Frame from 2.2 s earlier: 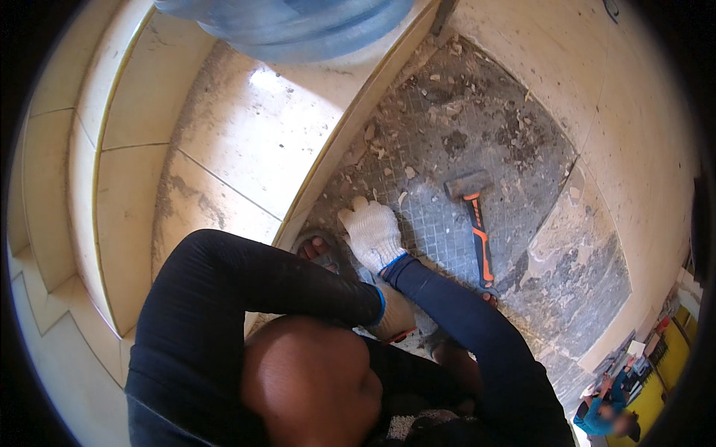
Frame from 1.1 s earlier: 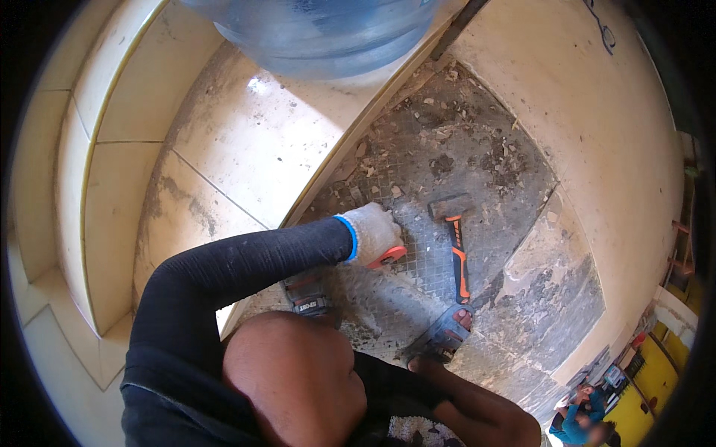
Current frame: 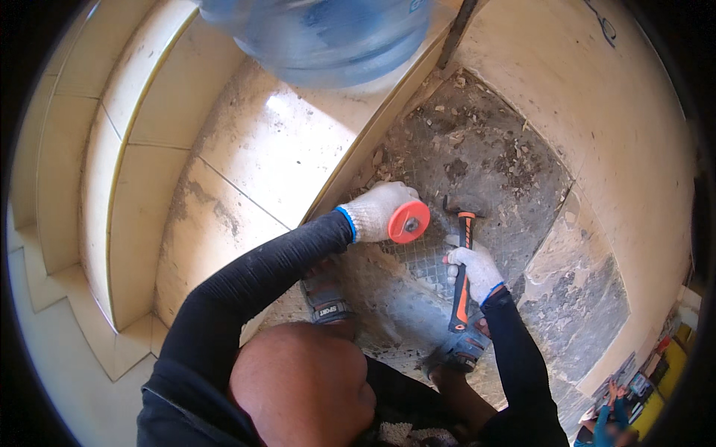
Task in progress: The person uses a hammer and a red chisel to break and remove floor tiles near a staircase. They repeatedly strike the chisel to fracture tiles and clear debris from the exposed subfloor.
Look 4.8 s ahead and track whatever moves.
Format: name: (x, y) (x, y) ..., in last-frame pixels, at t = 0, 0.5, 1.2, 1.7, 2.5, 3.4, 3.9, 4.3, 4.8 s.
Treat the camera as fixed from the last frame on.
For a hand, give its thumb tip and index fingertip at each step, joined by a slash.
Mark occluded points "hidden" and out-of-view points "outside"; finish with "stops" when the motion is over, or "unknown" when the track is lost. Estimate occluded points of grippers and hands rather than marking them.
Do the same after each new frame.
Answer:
orange and black handled hammer: (464, 255) (457, 261) (490, 256) (508, 288) (511, 257) (470, 256) (456, 247) (475, 216) (447, 220)
chisel with red hand guard: (403, 218) (398, 201) (398, 199) (397, 199) (396, 199) (406, 229) (416, 235) (406, 198) (400, 173)
left hand: (405, 231)/(411, 214) (410, 215)/(411, 197) (405, 215)/(411, 193) (404, 214)/(408, 193) (403, 213)/(406, 191) (404, 238)/(417, 232) (415, 245)/(428, 233) (410, 208)/(411, 195) (416, 186)/(414, 170)
right hand: (455, 252)/(452, 247) (436, 254)/(441, 256) (459, 260)/(456, 267) (464, 267)/(456, 276) (482, 253)/(476, 266) (455, 243)/(455, 256) (442, 232)/(444, 244) (460, 213)/(463, 220) (430, 227)/(440, 228)

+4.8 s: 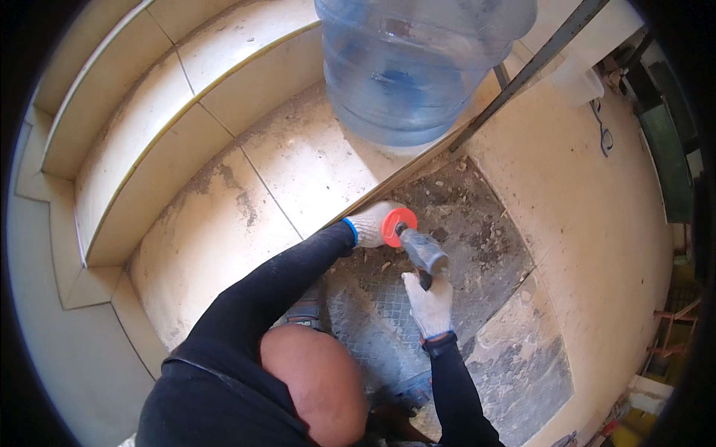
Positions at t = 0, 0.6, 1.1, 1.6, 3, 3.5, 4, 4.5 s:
orange and black handled hammer: (425, 268) (489, 296) (460, 279) (484, 284) (500, 282) (450, 282) (493, 296) (522, 289)
chisel with red hand guard: (394, 226) (393, 225) (404, 264) (403, 238) (387, 232) (401, 271) (391, 238) (387, 229)
left hand: (404, 239)/(405, 226) (401, 234)/(402, 223) (404, 268)/(408, 261) (405, 242)/(404, 234) (398, 241)/(398, 227) (403, 278)/(406, 268) (398, 246)/(396, 234) (397, 238)/(396, 227)
right hand: (409, 272)/(416, 276) (447, 282)/(442, 289) (439, 272)/(441, 282) (456, 272)/(457, 285) (459, 276)/(453, 275) (430, 279)/(431, 290) (463, 289)/(463, 294) (481, 276)/(476, 284)

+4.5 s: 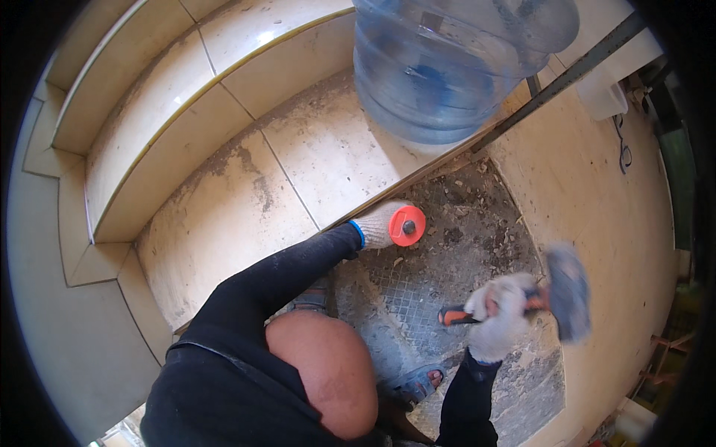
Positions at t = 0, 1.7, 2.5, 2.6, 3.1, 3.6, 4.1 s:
orange and black handled hammer: (531, 301) (470, 298) (426, 299) (450, 309) (414, 282) (428, 291) (464, 322)
chisel with red hand guard: (403, 225) (389, 252) (396, 262) (400, 270) (383, 257) (387, 254) (375, 262)
left hand: (412, 235)/(412, 223) (394, 257)/(394, 247) (403, 272)/(404, 259) (403, 274)/(402, 265) (392, 266)/(395, 254) (397, 268)/(398, 253) (380, 269)/(378, 258)
right hand: (494, 283)/(487, 291) (447, 299)/(447, 308) (408, 301)/(413, 295) (426, 308)/(429, 303) (407, 288)/(408, 296) (412, 295)/(417, 287) (419, 301)/(418, 313)

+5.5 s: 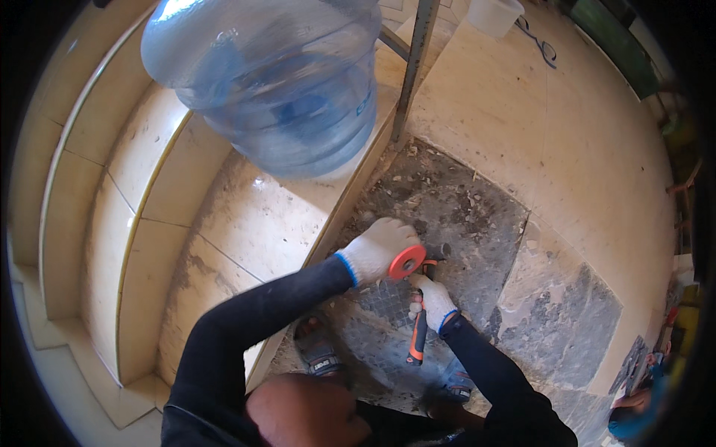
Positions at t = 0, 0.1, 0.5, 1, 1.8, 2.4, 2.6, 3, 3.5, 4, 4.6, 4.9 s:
orange and black handled hammer: (424, 296) (423, 299) (430, 300) (489, 243) (457, 235) (466, 246) (456, 249) (447, 258) (432, 278) stops
chisel with red hand guard: (401, 258) (413, 236) (424, 207) (429, 187) (427, 186) (422, 192) (427, 204) (428, 197) (425, 195) (434, 186) (435, 219) (425, 194)
left hand: (402, 261)/(412, 248) (413, 240)/(423, 230) (426, 206)/(430, 202) (432, 188)/(433, 181) (432, 188)/(431, 184) (426, 196)/(427, 190) (430, 202)/(434, 196) (431, 198)/(433, 194) (429, 196)/(432, 194) (440, 190)/(440, 182) (440, 223)/(441, 221) (428, 196)/(429, 192)
right hand: (413, 279)/(416, 286) (413, 279)/(416, 287) (422, 285)/(426, 292) (472, 227)/(470, 239) (444, 222)/(441, 234) (451, 229)/(449, 240) (447, 232)/(444, 244) (438, 243)/(436, 255) (426, 262)/(427, 271) stops

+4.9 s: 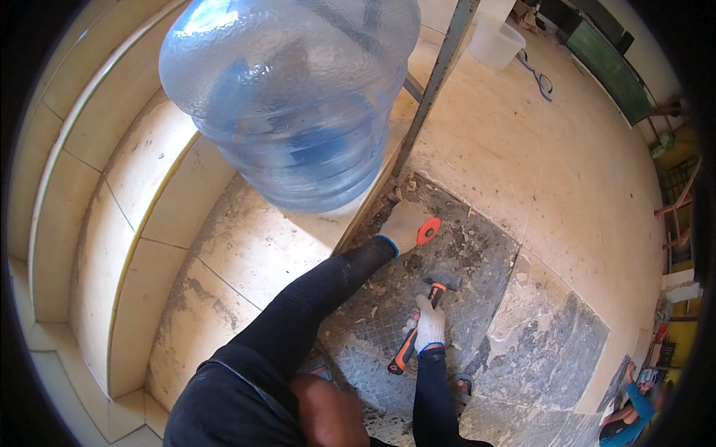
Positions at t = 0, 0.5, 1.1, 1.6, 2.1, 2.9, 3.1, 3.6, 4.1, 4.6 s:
orange and black handled hammer: (424, 313) (426, 312) (430, 312) (425, 317) (425, 317) (425, 317) (440, 309) (442, 309) (436, 286) (450, 305)
chisel with red hand guard: (422, 228) (428, 231) (430, 237) (423, 302) (423, 311) (415, 244) (416, 247) (413, 240) stops
left hand: (424, 230)/(426, 226) (434, 236)/(438, 233) (434, 246)/(430, 238) (412, 314)/(415, 306) (421, 313)/(434, 303) (423, 255)/(425, 250) (422, 251)/(424, 247) (419, 242)/(419, 236) stops
right hand: (419, 298)/(419, 307) (420, 297)/(420, 306) (424, 303)/(429, 311) (399, 209)/(412, 213) (386, 192)/(399, 199) (466, 283)/(479, 283) (434, 305)/(452, 306) (429, 304)/(427, 307) (414, 289)/(413, 298) (426, 296)/(423, 305)

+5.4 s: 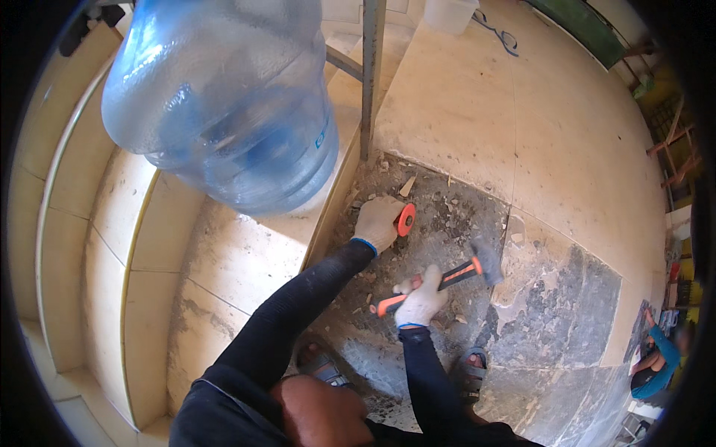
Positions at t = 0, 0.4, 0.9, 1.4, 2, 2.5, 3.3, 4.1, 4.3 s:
orange and black handled hammer: (445, 280) (427, 265) (423, 266) (431, 271) (418, 276) (421, 285) (404, 286) (406, 278) (427, 275)
chisel with red hand guard: (398, 218) (400, 216) (400, 218) (398, 219) (394, 220) (405, 258) (412, 245) (396, 222) (394, 216)
left hand: (398, 221)/(401, 212) (398, 221)/(403, 209) (398, 226)/(405, 211) (397, 227)/(403, 212) (393, 222)/(398, 213) (409, 269)/(399, 253) (412, 249)/(417, 239) (396, 231)/(395, 218) (392, 220)/(394, 212)
right hand: (430, 262)/(426, 273) (408, 261)/(407, 271) (410, 264)/(412, 274) (412, 270)/(412, 278) (402, 269)/(405, 277) (411, 280)/(413, 286) (411, 274)/(415, 282) (414, 272)/(415, 281) (427, 265)/(426, 274)

